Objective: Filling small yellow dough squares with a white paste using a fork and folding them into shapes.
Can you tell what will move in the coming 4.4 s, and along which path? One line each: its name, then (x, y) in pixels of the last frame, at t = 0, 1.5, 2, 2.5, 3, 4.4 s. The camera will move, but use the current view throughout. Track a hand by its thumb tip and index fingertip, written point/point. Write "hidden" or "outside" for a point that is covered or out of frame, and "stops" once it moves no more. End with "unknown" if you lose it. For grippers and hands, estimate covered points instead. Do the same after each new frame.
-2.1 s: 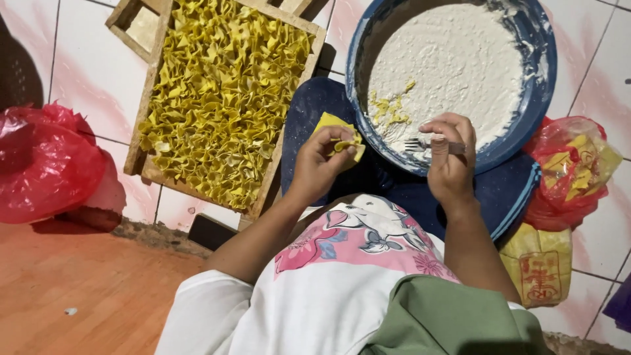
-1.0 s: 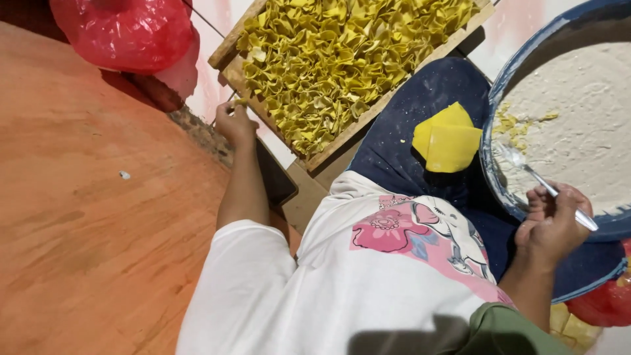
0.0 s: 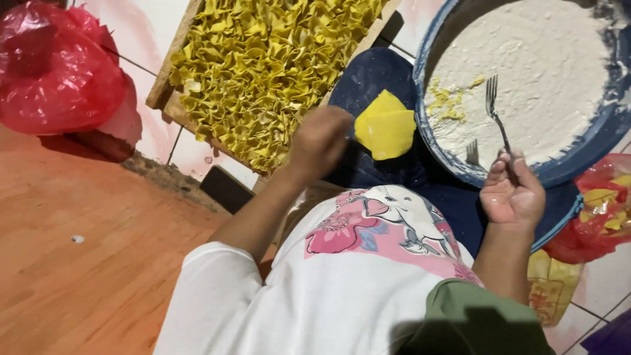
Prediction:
metal fork: (499, 123) (419, 117) (419, 115) (423, 119) (421, 117) (413, 115)
left hand: (340, 131)/(351, 121) (394, 143)/(394, 139) (393, 143)/(396, 141) (375, 125)/(381, 122) (372, 124)/(373, 125) (388, 142)/(385, 140)
right hand: (518, 162)/(518, 152) (403, 139)/(403, 139) (404, 140)/(403, 143) (411, 143)/(410, 143) (408, 148)/(407, 145) (395, 140)/(395, 141)

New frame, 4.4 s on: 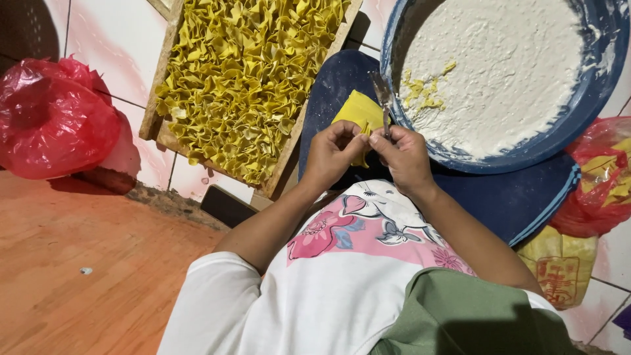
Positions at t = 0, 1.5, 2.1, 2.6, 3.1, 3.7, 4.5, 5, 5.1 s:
metal fork: (385, 110) (412, 101) (391, 105) (469, 117) (469, 141) (470, 147) (437, 145) (416, 144) (417, 144)
yellow dough square: (363, 120) (363, 125) (358, 126) (327, 113) (347, 120) (350, 117) (374, 123) (386, 125) (385, 123)
left hand: (365, 139)/(363, 138) (365, 131)/(362, 130) (343, 123)/(345, 127) (304, 123)/(316, 90) (320, 119)/(338, 94) (315, 109)/(334, 101) (351, 115)/(354, 114) (363, 112)/(373, 110) (359, 109)/(370, 107)
right hand: (371, 137)/(371, 138) (392, 128)/(394, 120) (376, 138)/(380, 126) (495, 141)/(486, 127) (496, 155)/(485, 147) (488, 155)/(479, 149) (453, 154)/(448, 146) (422, 155)/(423, 151) (426, 158)/(427, 155)

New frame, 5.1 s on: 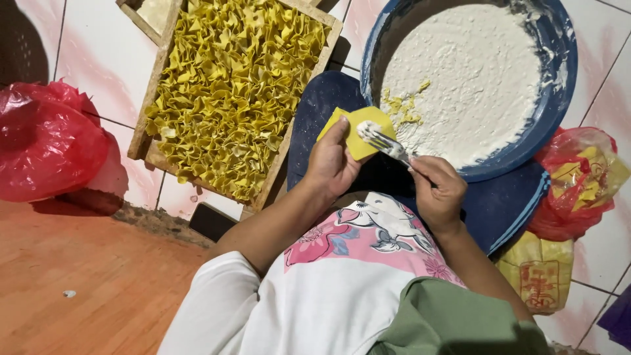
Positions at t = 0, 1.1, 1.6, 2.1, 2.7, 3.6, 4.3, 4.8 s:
metal fork: (399, 152) (401, 156) (401, 159) (404, 154) (449, 130) (410, 129) (394, 124) (396, 120)
yellow dough square: (369, 133) (376, 157) (380, 150) (384, 156) (412, 147) (388, 138) (327, 136) (190, 146)
left hand: (344, 120)/(354, 118) (380, 128)/(393, 135) (373, 148)/(379, 143) (380, 159)/(383, 143) (403, 152)/(405, 137) (386, 152)/(394, 126) (336, 137)/(333, 130) (199, 137)/(196, 138)
right hand: (408, 165)/(408, 163) (394, 154)/(391, 147) (386, 155)/(386, 149) (396, 155)/(395, 149) (427, 144)/(420, 144) (399, 141)/(399, 139) (384, 138)/(383, 128) (387, 129)/(386, 118)

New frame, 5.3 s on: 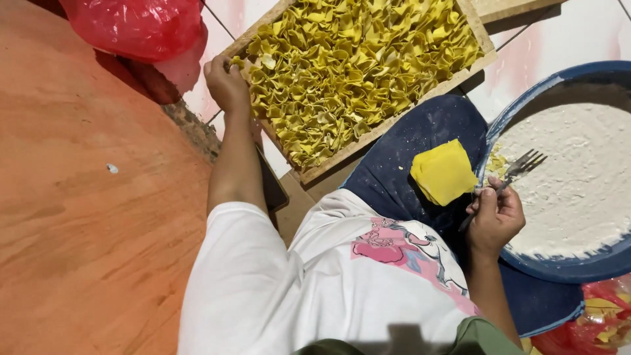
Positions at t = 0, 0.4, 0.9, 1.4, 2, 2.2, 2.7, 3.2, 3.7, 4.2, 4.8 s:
metal fork: (503, 183) (504, 180) (505, 187) (505, 215) (493, 211) (487, 209) (491, 210) (510, 220) (513, 222) (527, 237) (500, 239)
yellow dough square: (237, 62) (251, 57) hidden hidden hidden hidden hidden hidden hidden hidden hidden
yellow dough square: (445, 172) (445, 172) (445, 172) (444, 173) (455, 166) (436, 155) (437, 149) (467, 185) (460, 169) (484, 208) (474, 212)
left hand: (233, 68)/(231, 62) (250, 65)/(251, 57) (366, 101)/(386, 90) (454, 206)/(453, 202) (457, 169)/(452, 173) (437, 145)/(437, 145) (435, 130)/(447, 132) (471, 169)/(476, 170) (457, 151)/(466, 153) (499, 186)/(495, 200) (494, 195)/(488, 211)
right hand: (489, 190)/(490, 181) (489, 187)/(489, 177) (501, 193)/(499, 182) (511, 231)/(513, 223) (501, 224)/(498, 218) (493, 221)/(488, 216) (498, 226)/(495, 219) (511, 232)/(516, 222) (521, 240)/(526, 232) (528, 226)/(530, 228) (512, 224)/(507, 220)

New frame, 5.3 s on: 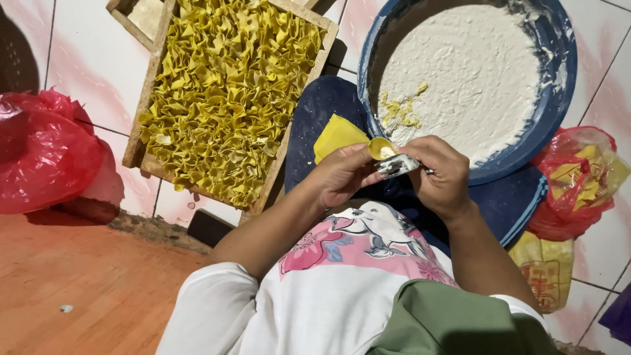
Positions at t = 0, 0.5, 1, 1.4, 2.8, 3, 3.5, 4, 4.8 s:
metal fork: (406, 165) (398, 167) (435, 149) (419, 141) (425, 120) (422, 120) (419, 122) (420, 121) (422, 136)
yellow dough square: (382, 150) (385, 152) (394, 159) (394, 153) (251, 124) (176, 141) (140, 148) hidden hidden
left hand: (374, 147)/(385, 148) (385, 158)/(386, 146) (383, 158)/(387, 146) (387, 156)/(387, 143) (254, 128)/(250, 120) (178, 140)/(179, 138) (141, 154)/(136, 153) (141, 148)/(135, 138) (351, 169)/(351, 165)
right hand: (400, 150)/(394, 154) (403, 152)/(389, 152) (418, 159)/(412, 160) (389, 168)/(404, 152) (418, 127)/(410, 126) (415, 125)/(408, 127) (414, 126)/(407, 126) (415, 129)/(408, 128) (433, 148)/(431, 139)

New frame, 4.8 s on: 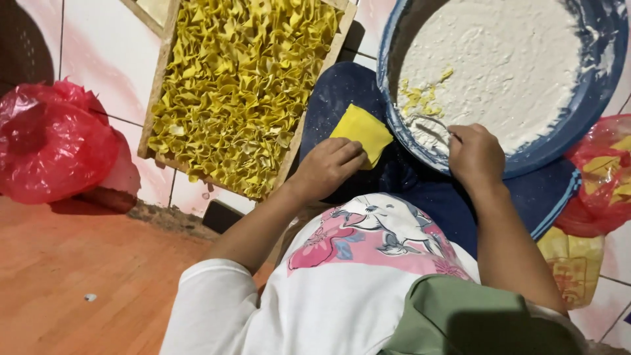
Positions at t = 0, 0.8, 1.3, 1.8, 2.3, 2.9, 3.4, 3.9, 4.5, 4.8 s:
metal fork: (442, 127) (427, 132) (425, 138) (421, 133) (414, 118) (415, 130) (399, 135) (406, 139) (439, 121) (433, 120)
yellow dough square: (361, 134) (349, 120) (349, 117) (348, 120) (346, 118) (352, 115) (372, 124) (366, 118) (349, 112) (349, 111)
left hand: (366, 161)/(366, 156) (333, 119)/(336, 118) (315, 111)/(329, 103) (333, 120)/(338, 114) (328, 121)/(334, 115) (332, 112)/(341, 105) (342, 121)/(356, 118) (335, 111)/(350, 110) (320, 107)/(332, 103) (321, 107)/(332, 104)
right hand: (453, 140)/(451, 131) (441, 141)/(436, 138) (436, 146)/(433, 139) (430, 138)/(427, 132) (427, 129)/(421, 125) (426, 138)/(424, 129) (406, 145)/(404, 138) (416, 149)/(416, 143) (455, 133)/(452, 131) (447, 132)/(445, 131)

